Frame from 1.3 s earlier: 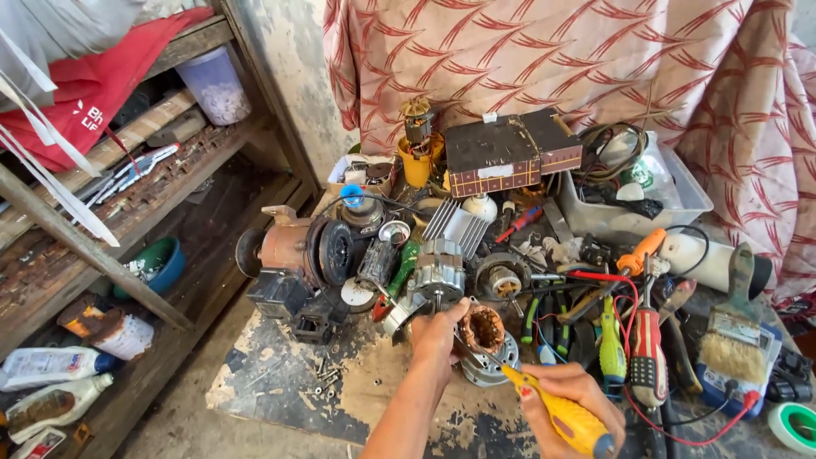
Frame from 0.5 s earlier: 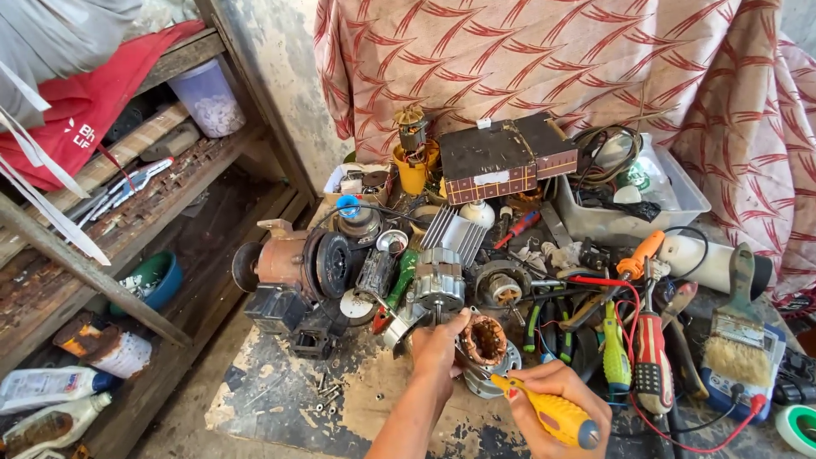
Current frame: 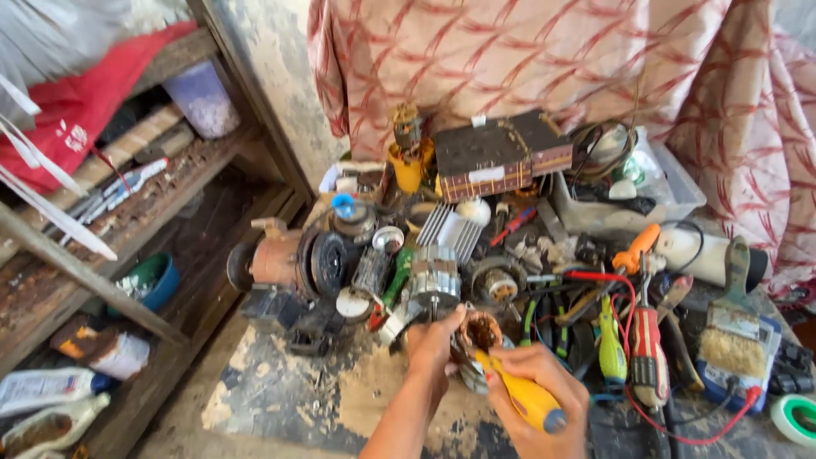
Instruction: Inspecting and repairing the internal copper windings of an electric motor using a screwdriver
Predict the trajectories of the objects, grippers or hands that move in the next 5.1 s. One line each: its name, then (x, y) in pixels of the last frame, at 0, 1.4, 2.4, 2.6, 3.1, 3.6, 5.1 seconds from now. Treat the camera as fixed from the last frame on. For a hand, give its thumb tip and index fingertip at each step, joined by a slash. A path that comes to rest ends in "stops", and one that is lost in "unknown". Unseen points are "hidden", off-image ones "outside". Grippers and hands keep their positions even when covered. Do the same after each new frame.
yellow-handled screwdriver: (520, 390) (525, 399) (529, 387) (513, 390) (540, 394) (553, 389) (583, 344)
motor stator with copper windings: (479, 331) (480, 336) (481, 333) (479, 331) (480, 341) (480, 339) (487, 360)
left hand: (465, 304)/(449, 322) (463, 307)/(441, 327) (464, 306)/(448, 327) (463, 307)/(450, 326) (462, 311)/(439, 331) (467, 314)/(436, 329) (479, 331)/(467, 334)
right hand: (490, 376)/(501, 369) (491, 383)/(502, 378) (496, 371)/(504, 374) (486, 374)/(493, 375) (503, 376)/(512, 372) (523, 377)/(530, 375) (558, 335)/(561, 340)

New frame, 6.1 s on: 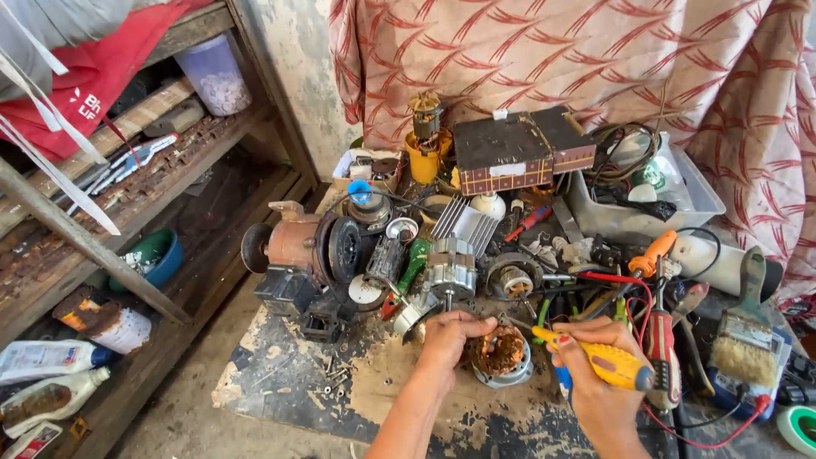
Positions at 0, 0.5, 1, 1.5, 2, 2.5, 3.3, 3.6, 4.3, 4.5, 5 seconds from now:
yellow-handled screwdriver: (594, 357) (571, 342) (554, 344) (570, 351) (597, 334) (606, 367) (595, 363) (603, 354) (625, 346) (607, 339) (615, 330)
left hand: (496, 323)/(483, 327) (495, 319)/(479, 318) (500, 323)/(490, 306) (497, 319)/(497, 306) (493, 300)/(500, 312) (500, 300)/(492, 326) (499, 300)/(496, 324) (497, 301)/(498, 321) stops
right hand: (567, 336)/(574, 342) (558, 343)/(557, 328) (557, 351)/(554, 343) (574, 369)/(568, 359) (581, 351)/(584, 321) (572, 357)/(570, 346) (562, 351)/(565, 339) (569, 343)/(574, 334) (592, 331)/(595, 333) (578, 328)/(581, 328) (582, 324)/(585, 317)

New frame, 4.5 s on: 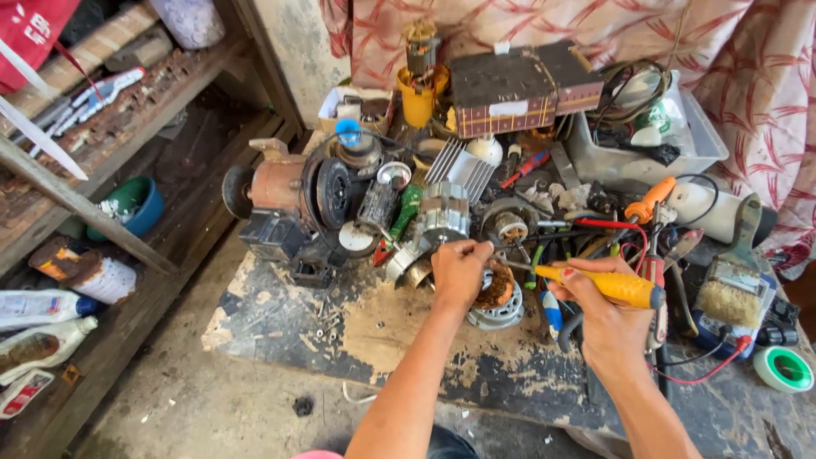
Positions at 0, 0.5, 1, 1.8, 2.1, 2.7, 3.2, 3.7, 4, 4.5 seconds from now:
yellow-handled screwdriver: (599, 282) (608, 274) (618, 274) (600, 270) (613, 270) (614, 267) (595, 271) (606, 269) (601, 273) (610, 259)
right hand: (571, 271)/(575, 272) (575, 268)/(579, 261) (574, 262)/(581, 251) (561, 263)/(568, 254) (571, 260)/(579, 251) (573, 261)/(580, 252) (562, 266)/(570, 255) (569, 265)/(576, 255) (562, 263)/(570, 254) (568, 254)/(575, 245)

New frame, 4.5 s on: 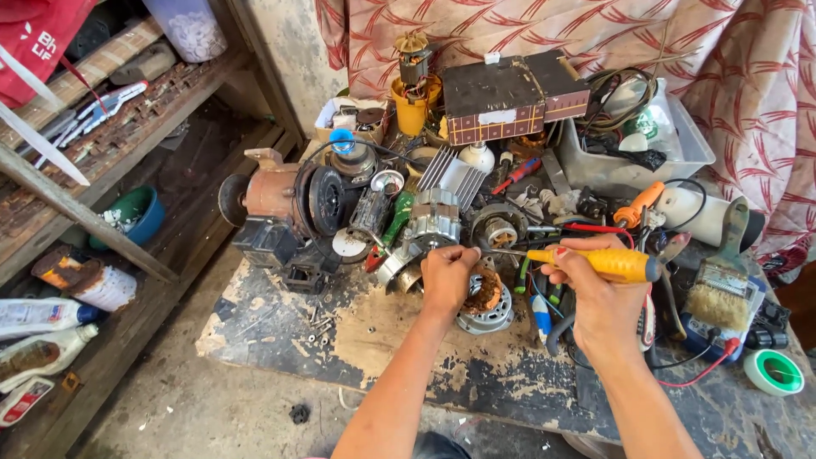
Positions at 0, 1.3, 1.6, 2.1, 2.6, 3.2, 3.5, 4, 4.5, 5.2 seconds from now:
yellow-handled screwdriver: (593, 261) (583, 280) (585, 274) (597, 270) (582, 273) (593, 272) (594, 271) (582, 274) (587, 271) (599, 274)
right hand: (553, 257)/(560, 248) (551, 269)/(555, 267) (554, 268)/(556, 268) (559, 261)/(563, 260) (553, 266)/(554, 265) (556, 261)/(560, 260) (557, 261)/(561, 260) (550, 267)/(553, 264) (554, 262)/(556, 261) (565, 265)/(566, 266)

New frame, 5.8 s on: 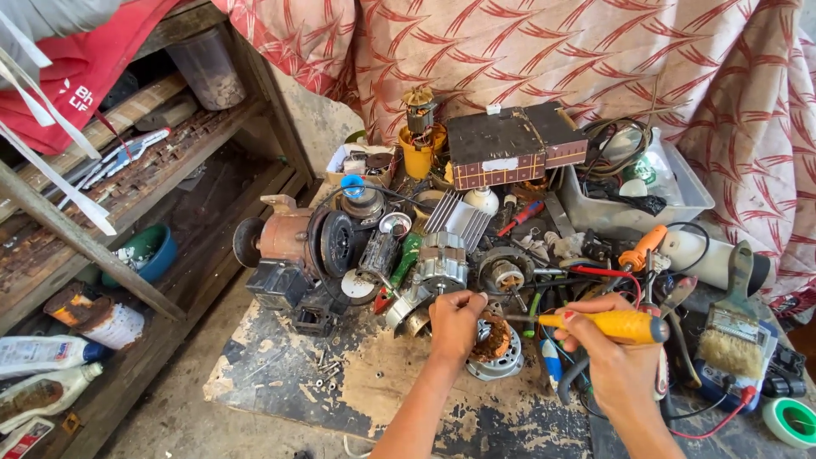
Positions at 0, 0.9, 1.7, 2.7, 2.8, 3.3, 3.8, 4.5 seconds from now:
yellow-handled screwdriver: (602, 324) (586, 318) (588, 323) (595, 329) (576, 328) (598, 329) (589, 340) (589, 358)
left hand: (487, 295)/(480, 321) (488, 295)/(492, 314) (486, 297)/(493, 311) (485, 296)/(487, 320) (485, 298)/(489, 316) (484, 296)/(484, 321) (485, 297)/(475, 321) (486, 294)/(488, 316)
right hand: (569, 311)/(571, 313) (555, 309)/(555, 307) (553, 312)/(554, 311) (555, 314)/(561, 310) (543, 319)/(548, 311) (560, 319)/(561, 314) (558, 329)/(560, 326) (554, 343)/(551, 342)

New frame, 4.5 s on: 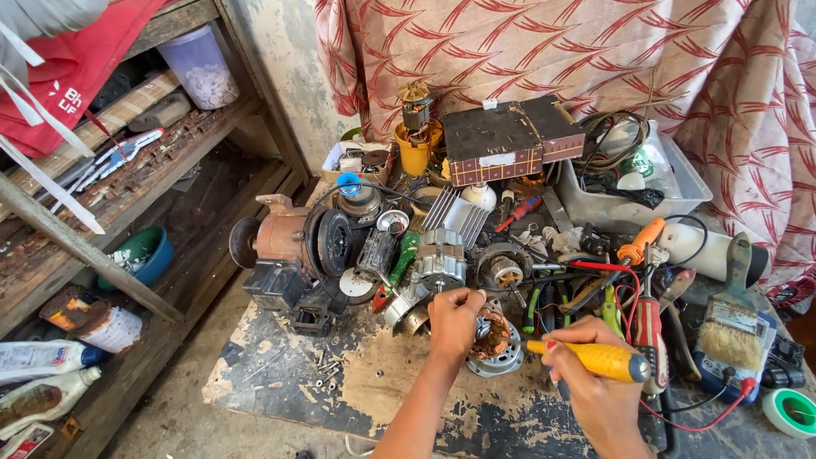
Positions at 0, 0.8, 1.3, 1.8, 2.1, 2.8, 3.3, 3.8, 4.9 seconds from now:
yellow-handled screwdriver: (587, 356) (557, 403) (563, 403) (571, 424) (539, 406) (527, 418) (564, 404) (561, 391) (527, 391)
motor stator with copper windings: (488, 334) (491, 332) (489, 334) (490, 336) (489, 337) (493, 334) (492, 334) (492, 335) (495, 315)
left hand: (483, 293)/(486, 315) (483, 294)/(478, 318) (482, 295)/(479, 320) (482, 293)/(484, 317) (482, 294)/(484, 318) (490, 294)/(499, 309) (486, 295)/(495, 303) (491, 297)/(491, 304) (495, 336)/(482, 298)
right hand: (552, 342)/(548, 340) (525, 381)/(527, 371) (526, 389)/(530, 379) (534, 393)/(536, 388) (509, 388)/(512, 381) (506, 397)/(509, 395) (532, 393)/(527, 366) (581, 378)/(540, 365) (528, 407)/(520, 373)

